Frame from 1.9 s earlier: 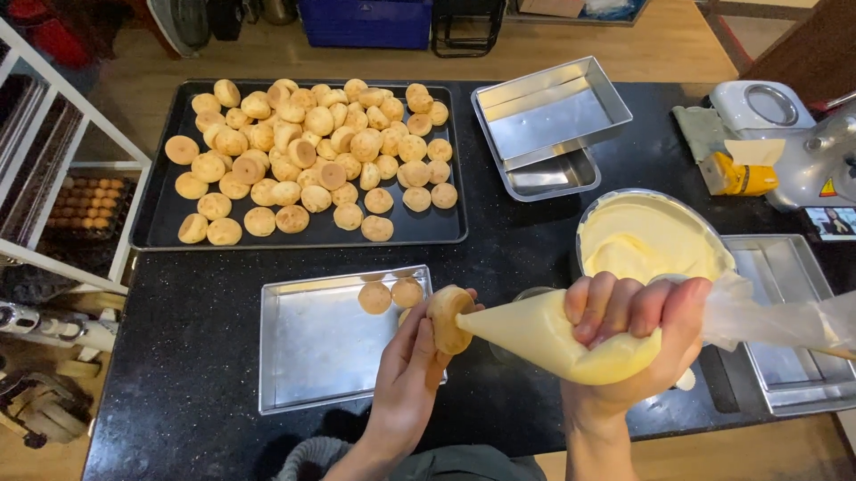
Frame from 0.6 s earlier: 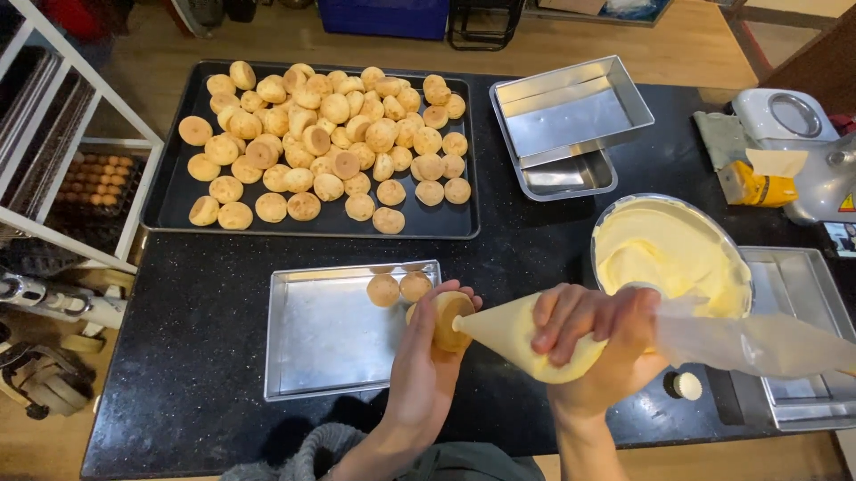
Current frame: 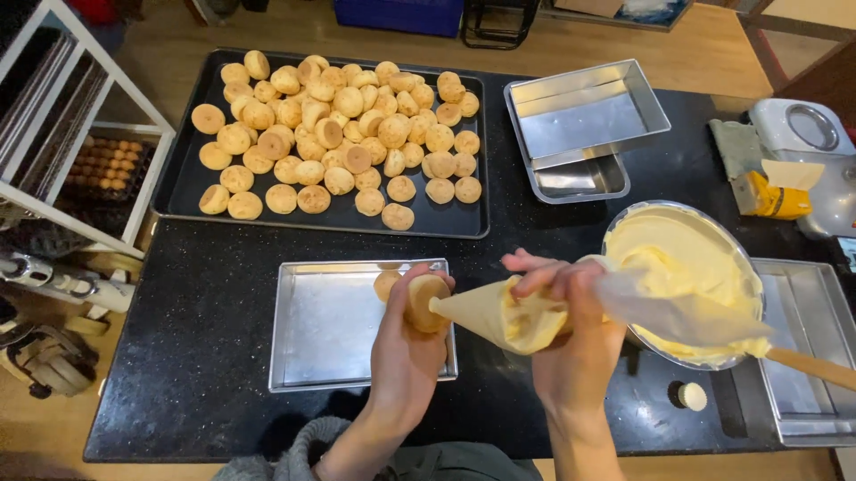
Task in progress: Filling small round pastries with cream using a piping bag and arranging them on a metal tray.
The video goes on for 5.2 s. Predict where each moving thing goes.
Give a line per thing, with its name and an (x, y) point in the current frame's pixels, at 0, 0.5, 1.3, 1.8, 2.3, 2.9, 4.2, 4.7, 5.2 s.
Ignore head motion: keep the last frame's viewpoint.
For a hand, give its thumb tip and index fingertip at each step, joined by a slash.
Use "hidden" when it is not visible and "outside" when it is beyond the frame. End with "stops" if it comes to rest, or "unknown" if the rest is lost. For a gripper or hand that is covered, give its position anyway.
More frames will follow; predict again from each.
plastic piping bag: (535, 314) (574, 302) (603, 291) (607, 292) (611, 329) (604, 347) (596, 338) (575, 324) (565, 320)
small round golden pastry: (427, 302) (378, 288) (394, 317) stops
small round golden pastry: (369, 202) (369, 202) (369, 202) (373, 190) (436, 293) (460, 313) (462, 309) (455, 317) (450, 318)
left hand: (400, 280)/(427, 272) (341, 282)/(384, 265) (390, 263)/(381, 253) (384, 202)/(366, 182) (416, 300)/(427, 284) (440, 321)/(450, 301) (438, 318)/(460, 296) (426, 309)/(458, 293) (419, 309)/(450, 291)
right hand: (579, 272)/(559, 302) (632, 248)/(607, 273) (682, 239)/(650, 264) (686, 246)/(651, 257) (730, 319)/(659, 315) (732, 344)/(642, 356) (723, 305)/(643, 342) (672, 277)/(616, 307) (652, 271)/(599, 314)

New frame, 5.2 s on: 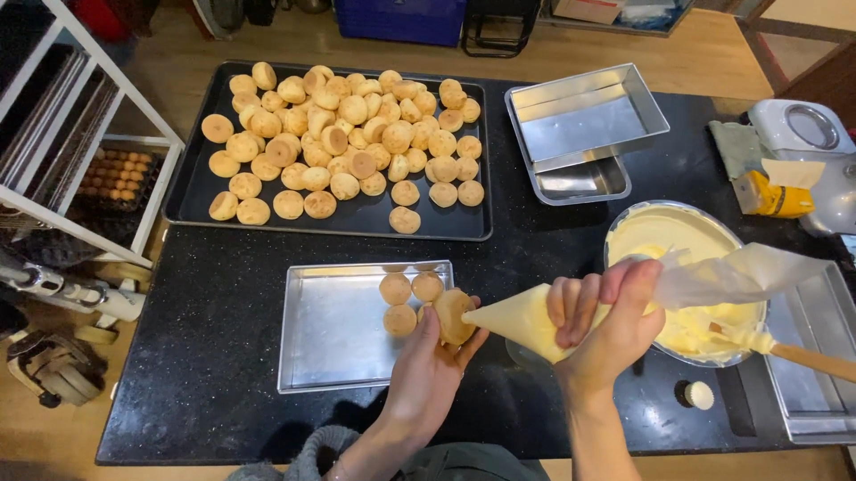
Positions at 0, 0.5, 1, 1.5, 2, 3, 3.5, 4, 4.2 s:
plastic piping bag: (568, 314) (530, 314) (542, 323) (583, 316) (485, 291) (467, 301) (511, 278) (541, 266) (540, 273)
small round golden pastry: (455, 317) (433, 319) (388, 296) (386, 349) (390, 351) (397, 357) stops
left hand: (425, 308)/(454, 290) (406, 298)/(436, 284) (355, 282)/(398, 273) (402, 350)/(386, 335) (463, 319)/(488, 284) (505, 122)/(496, 176) (487, 175)/(498, 201) (304, 183)/(298, 181) (294, 211)/(282, 186)
right hand: (652, 263)/(602, 307) (561, 272)/(542, 290) (589, 269)/(567, 291) (642, 267)/(617, 289) (505, 297)/(470, 278) (463, 256)/(450, 302) (517, 245)/(523, 197) (583, 220)/(556, 238) (581, 221)/(560, 238)

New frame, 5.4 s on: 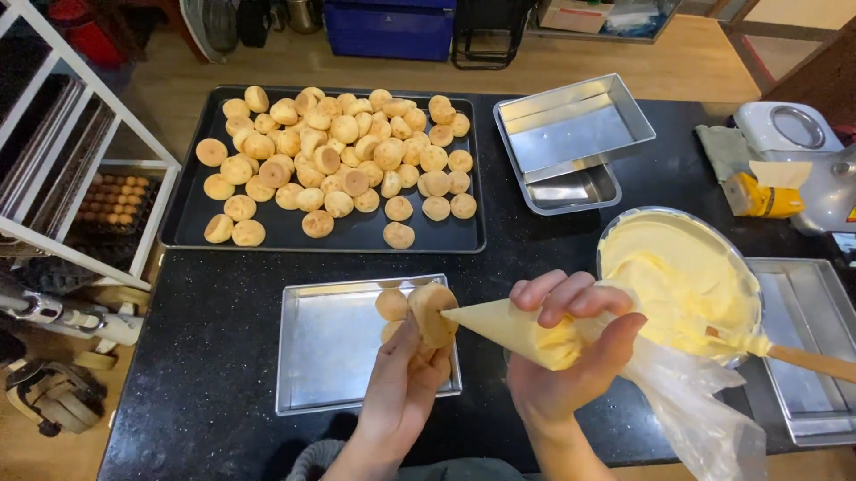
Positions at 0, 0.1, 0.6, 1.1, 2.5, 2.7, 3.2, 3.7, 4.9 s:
plastic piping bag: (555, 334) (555, 335) (550, 325) (552, 325) (559, 309) (557, 299) (535, 295) (583, 296) (458, 231)
small round golden pastry: (433, 313) (433, 313) (451, 323) (458, 325) (453, 322) (445, 319) (396, 295) (347, 301) (360, 304)
left hand: (411, 318)/(421, 301) (412, 319)/(425, 302) (430, 321)/(452, 302) (435, 322)/(462, 303) (450, 331)/(455, 296) (447, 328)/(440, 289) (372, 301)/(392, 268) (369, 307)/(325, 277) (516, 59)/(484, 170)
right hand: (637, 319)/(574, 316) (631, 325)/(569, 321) (608, 287)/(554, 334) (614, 272)/(569, 326) (621, 262)/(569, 306) (583, 262)/(546, 292) (518, 265)/(509, 280) (601, 246)/(587, 263) (427, 212)/(467, 271)

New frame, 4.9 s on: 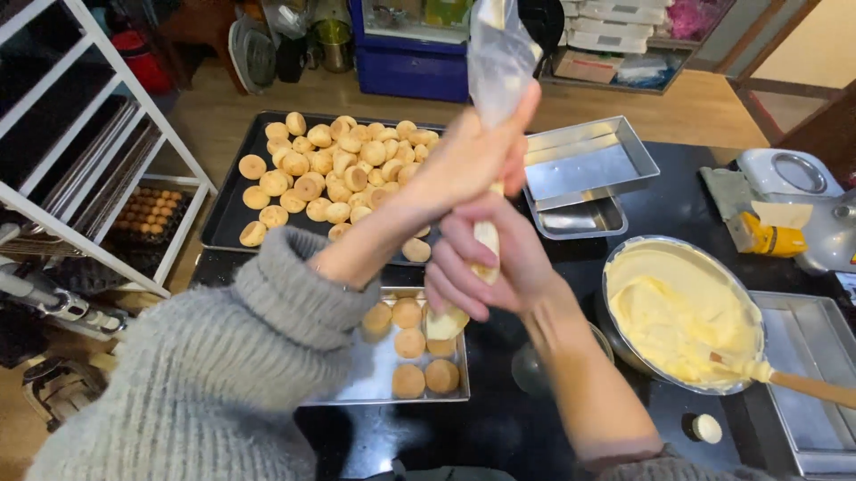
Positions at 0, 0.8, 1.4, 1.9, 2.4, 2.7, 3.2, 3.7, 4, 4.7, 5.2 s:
plastic piping bag: (481, 227) (441, 234) (508, 264) (519, 265) (556, 275) (573, 301) (575, 309) (578, 300) (583, 300) (587, 276) (597, 261)
small round golden pastry: (253, 234) (253, 234) (253, 234) (251, 224) (435, 290) (465, 309) (472, 320) (474, 317) (476, 316) (485, 315) (486, 315)
left hand: (536, 88)/(505, 178) (421, 119)/(429, 126) (455, 268)/(469, 269) (272, 233)/(254, 209) (413, 296)/(440, 296) (449, 310)/(463, 303) (452, 323)/(467, 311) (452, 319)/(476, 300) (451, 319)/(471, 296) (461, 314)/(476, 308) (490, 326)/(486, 290)
right hand: (457, 210)/(488, 262) (420, 217)/(391, 246) (523, 228)/(508, 240) (537, 218)/(524, 237) (600, 233)/(561, 275) (612, 276)/(564, 310) (596, 293)/(542, 328) (593, 264)/(549, 319) (598, 258)/(554, 314) (576, 233)/(552, 280) (594, 234)/(561, 266)

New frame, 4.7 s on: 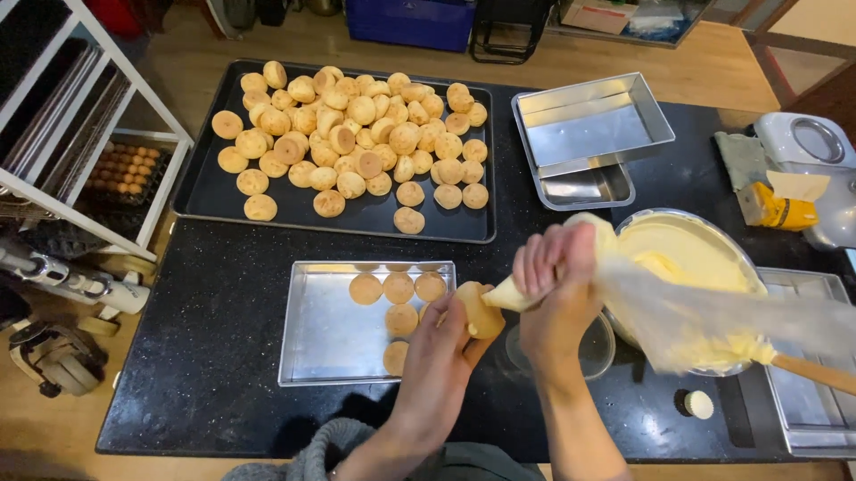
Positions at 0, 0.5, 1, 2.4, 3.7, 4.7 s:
plastic piping bag: (595, 274) (607, 257) (623, 272) outside (830, 359) (689, 306)
small round golden pastry: (477, 310) (479, 313) (489, 321) (597, 209) (461, 212) (362, 360)
left hand: (451, 306)/(467, 296) (483, 323)/(479, 278) (501, 336)/(487, 287) (607, 202)/(586, 199) (461, 201)/(456, 197) (493, 341)/(505, 309)
right hand: (586, 224)/(555, 275) (606, 226)/(566, 260) (617, 242)/(577, 291) outside/(849, 348) outside/(841, 334) (681, 307)/(702, 280)

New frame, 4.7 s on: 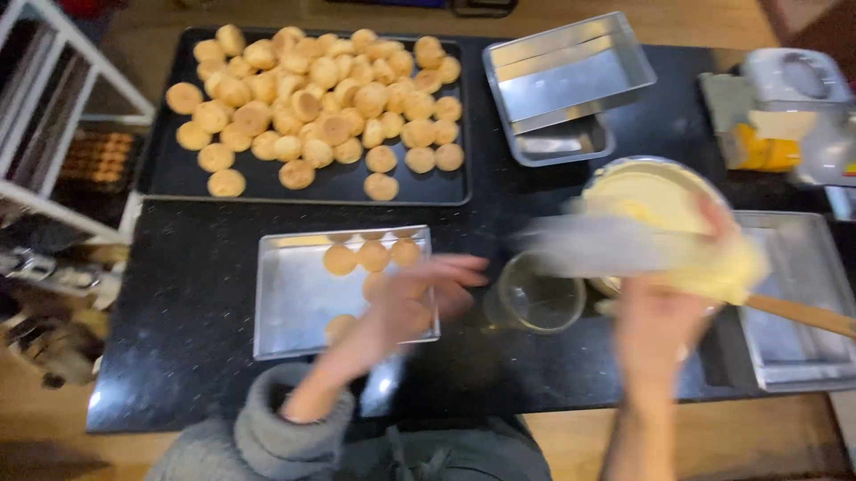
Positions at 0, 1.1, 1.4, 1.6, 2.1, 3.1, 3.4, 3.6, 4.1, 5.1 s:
plastic piping bag: (655, 254) (559, 266) (576, 290) (575, 291) (575, 298) (538, 300) (536, 302) (533, 302) (516, 294) (496, 296)
left hand: (461, 303)/(474, 271) (543, 239)/(550, 248) (546, 367)/(552, 338) (454, 462)/(475, 446) (461, 369)/(481, 362) (513, 289)/(498, 264) (485, 230)/(493, 246) (479, 255)/(493, 249) (475, 256)/(479, 281) (463, 393)/(459, 377)
right hand: (647, 256)/(668, 227) (618, 308)/(597, 280) (624, 256)/(614, 279) (626, 254)/(615, 255) (627, 266)/(609, 271) (618, 297)/(592, 321) (602, 287)/(589, 317) (599, 286)/(587, 310) (558, 305)/(551, 312) (780, 310)/(830, 330)

